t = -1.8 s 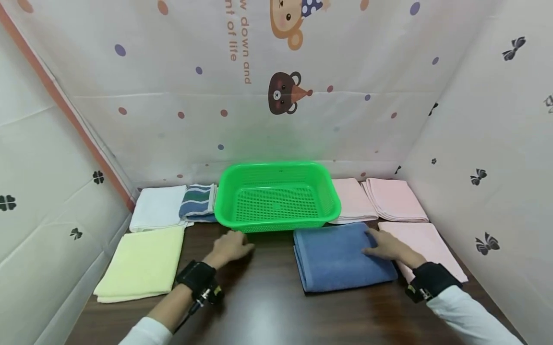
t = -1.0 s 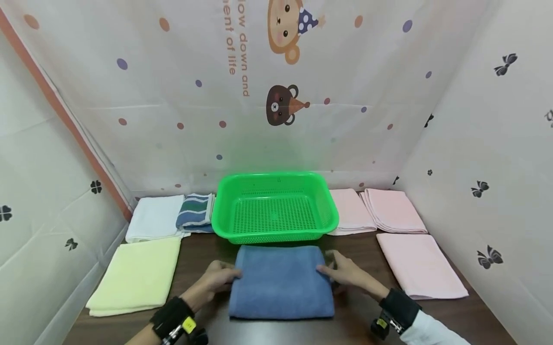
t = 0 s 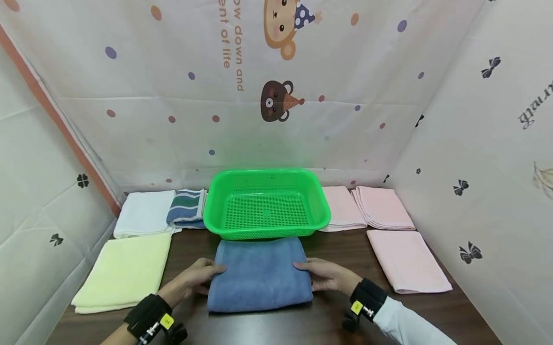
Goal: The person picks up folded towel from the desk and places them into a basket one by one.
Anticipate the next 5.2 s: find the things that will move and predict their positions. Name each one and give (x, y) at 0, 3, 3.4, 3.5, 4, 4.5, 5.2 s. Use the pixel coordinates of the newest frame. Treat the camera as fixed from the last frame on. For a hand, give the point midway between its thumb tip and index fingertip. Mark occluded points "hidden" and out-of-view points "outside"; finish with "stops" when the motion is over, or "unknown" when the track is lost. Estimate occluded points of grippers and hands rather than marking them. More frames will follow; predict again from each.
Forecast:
blue folded towel: (260, 275) (260, 216) stops
pink folded towel: (407, 260) (407, 260) (410, 267) (410, 267) (396, 267) (357, 270) (287, 279)
left hand: (223, 273) (183, 223) (200, 257) (203, 258) (210, 258) (221, 260) (244, 273)
right hand: (294, 265) (375, 202) (419, 253) (419, 254) (405, 257) (367, 256) (299, 259)

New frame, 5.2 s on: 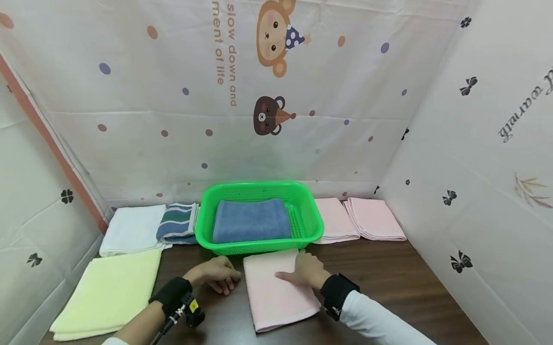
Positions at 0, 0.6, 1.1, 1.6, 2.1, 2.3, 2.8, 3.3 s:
pink folded towel: (279, 288) (271, 292) (268, 293) (268, 294) (270, 230) (277, 213) (284, 218) (284, 220)
left hand: (237, 283) (243, 289) (240, 288) (241, 286) (245, 225) (257, 210) (269, 216) (267, 220)
right hand: (292, 269) (292, 285) (288, 280) (291, 285) (295, 225) (300, 211) (305, 211) (307, 202)

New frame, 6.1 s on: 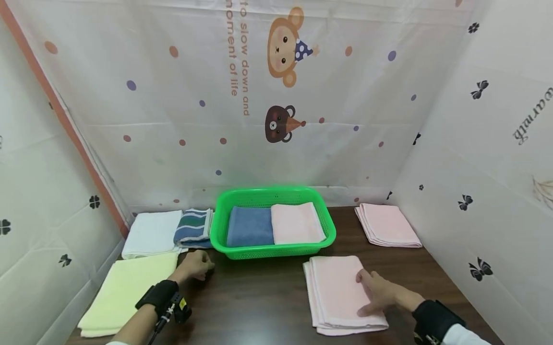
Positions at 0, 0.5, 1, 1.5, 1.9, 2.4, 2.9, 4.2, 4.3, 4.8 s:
pink folded towel: (343, 293) (273, 296) (267, 295) (265, 295) (266, 297) (256, 229) (248, 221) stops
pink folded towel: (388, 225) (388, 225) (388, 225) (388, 225) (388, 225) (388, 225) (388, 225) (388, 223) (389, 226) (394, 246)
left hand: (209, 270) (223, 280) (243, 290) (240, 293) (246, 292) (239, 216) (228, 217) (213, 263) (217, 265) (217, 265)
right hand: (357, 300) (291, 301) (293, 291) (290, 290) (290, 290) (282, 225) (266, 218) (381, 236) (382, 238) (398, 248)

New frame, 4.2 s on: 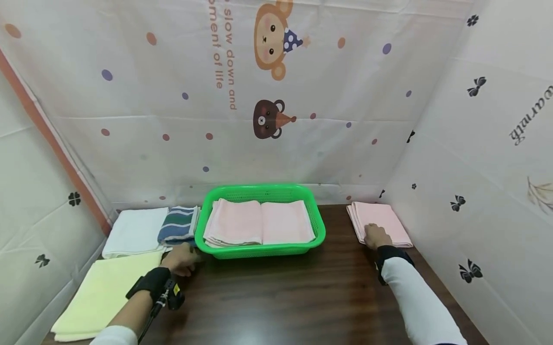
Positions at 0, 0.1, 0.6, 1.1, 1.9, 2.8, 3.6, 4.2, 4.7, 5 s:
pink folded towel: (379, 223) (379, 226) (384, 247) (385, 272) (346, 286) (264, 300) (255, 299) (254, 299) (252, 296) (254, 247)
left hand: (198, 264) (202, 266) (202, 266) (201, 267) (200, 267) (200, 277) (232, 288) (231, 298) (227, 291) (229, 245)
right hand: (372, 235) (373, 238) (389, 249) (397, 265) (356, 277) (291, 283) (285, 297) (280, 294) (282, 286) (285, 240)

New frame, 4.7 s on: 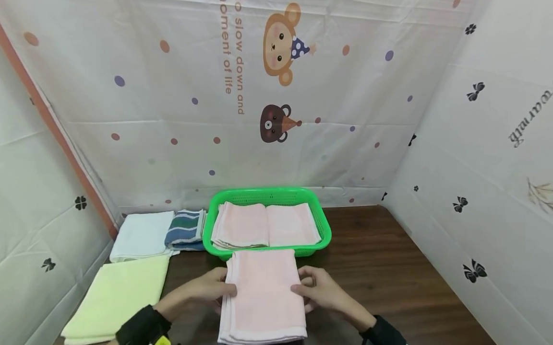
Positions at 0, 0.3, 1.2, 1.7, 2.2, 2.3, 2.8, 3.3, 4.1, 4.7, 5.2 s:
pink folded towel: (264, 296) (264, 248) (292, 224) stops
yellow folded towel: (118, 298) (118, 298) (118, 298) (118, 298) (117, 298) (120, 298) (169, 303) (228, 300) (265, 298) stops
left hand: (239, 291) (239, 247) (274, 223) (217, 216) (103, 285) (106, 287) (158, 288) (213, 286) (243, 293) (246, 283) (246, 293)
right hand: (292, 286) (294, 241) (310, 218) (329, 217) (336, 258) (334, 261) (336, 259) (335, 259) (320, 281) (296, 293) (297, 297)

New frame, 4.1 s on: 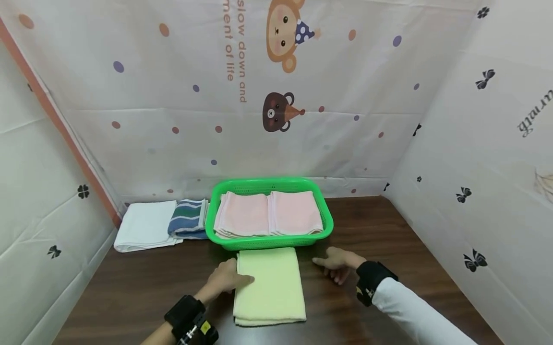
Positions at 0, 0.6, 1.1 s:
right hand: (322, 270) (298, 282) (299, 285)

